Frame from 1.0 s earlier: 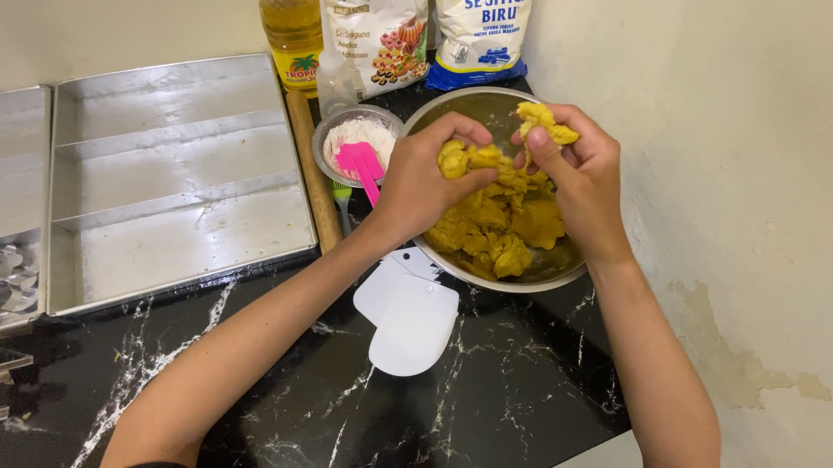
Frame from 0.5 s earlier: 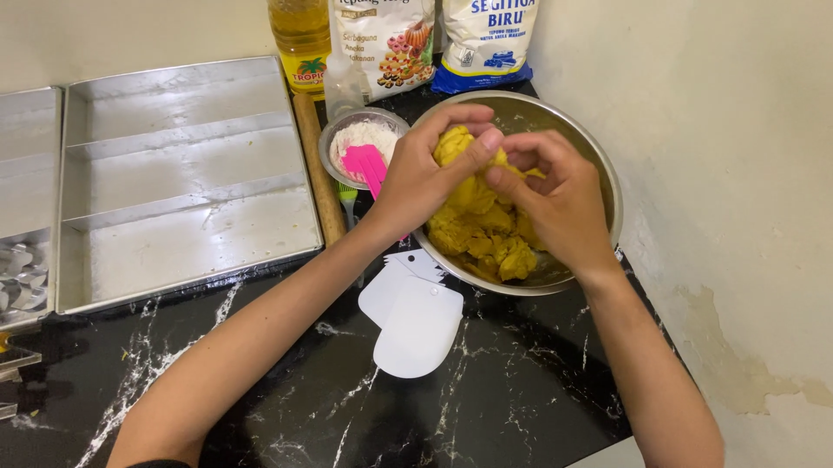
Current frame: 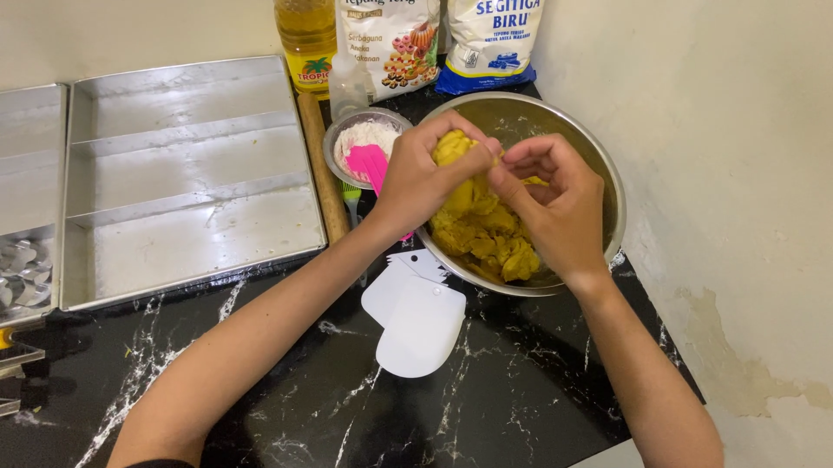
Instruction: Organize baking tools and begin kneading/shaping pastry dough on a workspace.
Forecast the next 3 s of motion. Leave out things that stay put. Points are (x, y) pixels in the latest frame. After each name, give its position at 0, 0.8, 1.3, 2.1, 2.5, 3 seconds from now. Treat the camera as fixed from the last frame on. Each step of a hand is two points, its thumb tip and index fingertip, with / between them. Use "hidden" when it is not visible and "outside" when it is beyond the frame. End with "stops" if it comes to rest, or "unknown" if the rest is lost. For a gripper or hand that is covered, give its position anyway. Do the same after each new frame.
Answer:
lump of yellow dough: (457, 155) (442, 150) (441, 150) (443, 153) (447, 154) (469, 142)
left hand: (490, 151)/(482, 150) (463, 121)/(449, 130) (466, 148)/(452, 133) (493, 151)/(470, 149) (491, 145)/(471, 162) (515, 135)/(487, 144)
right hand: (490, 178)/(505, 162) (494, 172)/(501, 175) (477, 200)/(484, 193) (473, 192)/(514, 200) (473, 246)/(513, 240) (483, 283)/(523, 263)

